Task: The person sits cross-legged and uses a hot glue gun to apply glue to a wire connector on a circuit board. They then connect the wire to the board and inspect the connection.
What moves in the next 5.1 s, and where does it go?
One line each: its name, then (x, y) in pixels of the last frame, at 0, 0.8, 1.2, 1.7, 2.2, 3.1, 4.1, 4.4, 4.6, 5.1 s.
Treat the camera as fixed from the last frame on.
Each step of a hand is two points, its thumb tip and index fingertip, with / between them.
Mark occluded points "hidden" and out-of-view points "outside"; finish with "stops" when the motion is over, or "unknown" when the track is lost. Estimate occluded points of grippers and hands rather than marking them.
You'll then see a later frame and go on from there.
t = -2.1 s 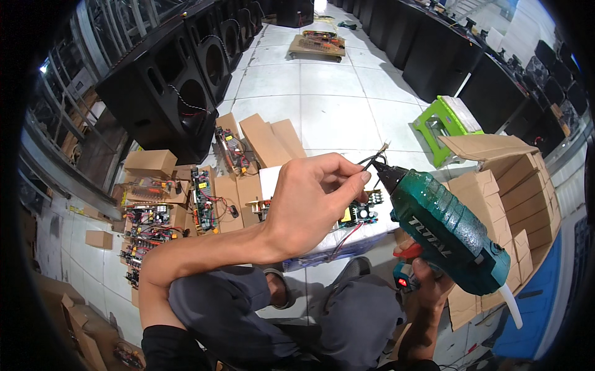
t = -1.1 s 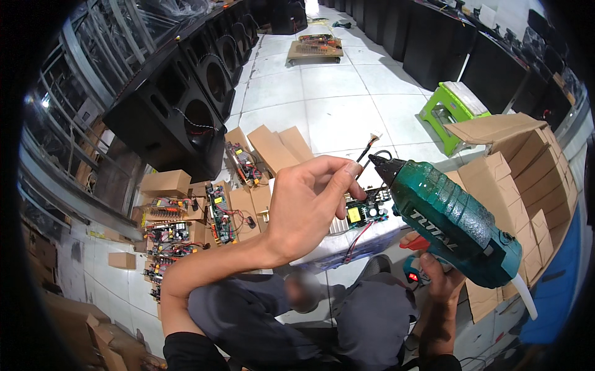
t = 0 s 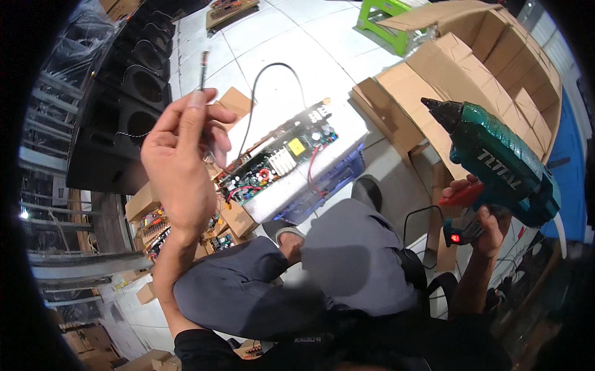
teal hot glue gun: (497, 165) (512, 263) (473, 233) (455, 221) (457, 214) hidden hidden hidden hidden hidden
black cable with white connector: (203, 79) (243, 51) (240, 52) (243, 56) (239, 70) (211, 139) (177, 183) (172, 177) (176, 174) (187, 189)
left hand: (196, 97)/(213, 92) (162, 95)/(173, 71) (166, 96)/(177, 75) (172, 73)/(192, 77) (173, 81)/(188, 73) (159, 92)/(187, 97) (98, 136)/(129, 123) (107, 140)/(139, 126) (111, 135)/(144, 119) (112, 135)/(144, 114)
right hand: (480, 213)/(470, 169) (506, 273)/(498, 269) (477, 227)/(464, 229) (467, 213)/(454, 219) (458, 213)/(448, 219) (497, 198)/(491, 193) (300, 120)/(299, 113) (309, 98)/(312, 93) (303, 103)/(308, 97) (306, 120)/(309, 114)

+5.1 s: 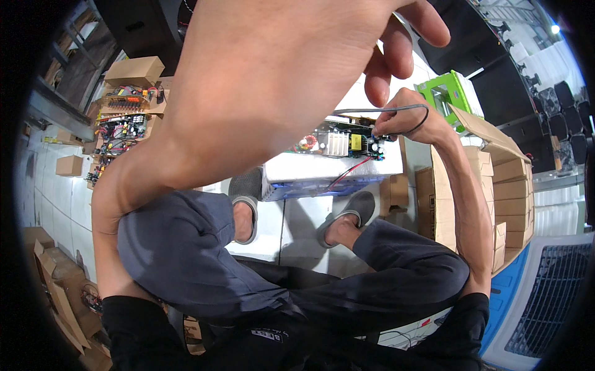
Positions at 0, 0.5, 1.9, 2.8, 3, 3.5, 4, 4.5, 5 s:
black cable with white connector: (377, 109) (386, 92) (432, 57) (429, 50) (429, 36) (431, 33) (429, 37) (428, 41) (433, 59)
left hand: (447, 9)/(433, 28) outside/(414, 11) (419, 60)/(409, 77) (413, 50)/(397, 60) (411, 38)/(395, 49) (414, 36)/(399, 47) unknown
right hand: (380, 130)/(381, 127) (411, 89)/(407, 96) (462, 70)/(462, 56) (474, 65)/(461, 54) (461, 64)/(448, 55) (443, 73)/(437, 65) (446, 72)/(440, 63) (472, 70)/(467, 53) (470, 70)/(462, 64)

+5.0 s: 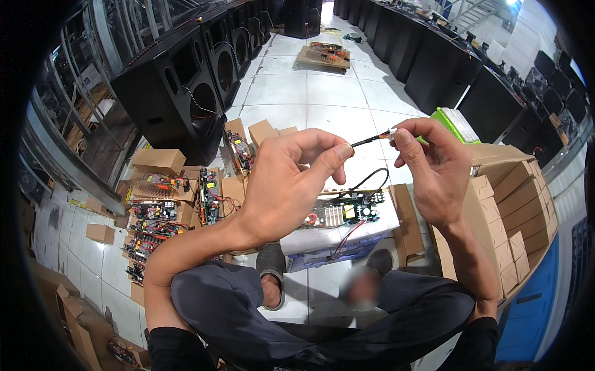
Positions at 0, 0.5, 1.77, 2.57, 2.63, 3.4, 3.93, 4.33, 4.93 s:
right hand: (398, 135)/(394, 131) (397, 133)/(390, 134) (409, 125)/(392, 135) (406, 128)/(392, 141) (406, 128)/(392, 141) (404, 128)/(390, 138) (402, 128)/(387, 137) stops

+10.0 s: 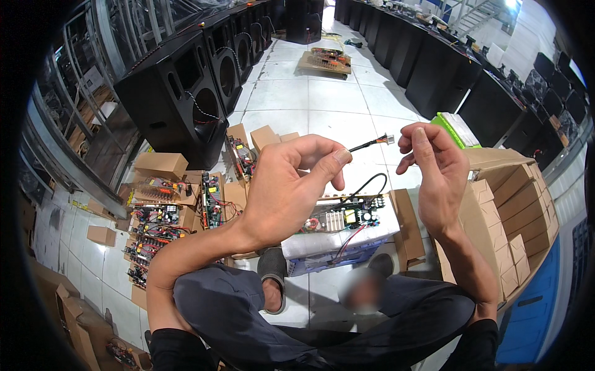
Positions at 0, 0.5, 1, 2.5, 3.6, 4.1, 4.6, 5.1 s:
right hand: (413, 134)/(400, 134) (396, 146)/(390, 141) stops

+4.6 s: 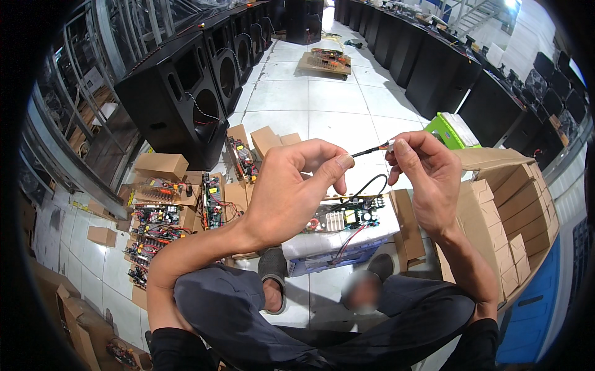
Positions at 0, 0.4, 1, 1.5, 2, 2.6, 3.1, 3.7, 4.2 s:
black cable with white connector: (365, 152) (365, 151) (365, 152) (366, 154) (368, 155) (358, 138) (349, 122) (343, 116) (354, 131)
left hand: (349, 161)/(348, 170) (348, 161)/(347, 170) (349, 160)/(348, 169) (349, 163)/(350, 172) (351, 163)/(351, 174) (338, 153)/(341, 161) (333, 139)/(334, 141) (328, 135)/(331, 132) (339, 145)/(340, 152)
right hand: (397, 146)/(387, 145) (397, 145)/(387, 144) (394, 148)/(386, 145) (397, 144)/(386, 149) (393, 145)/(386, 148) (406, 136)/(390, 142) (391, 152)/(387, 148) (397, 204)/(402, 203) (359, 236)/(357, 225)

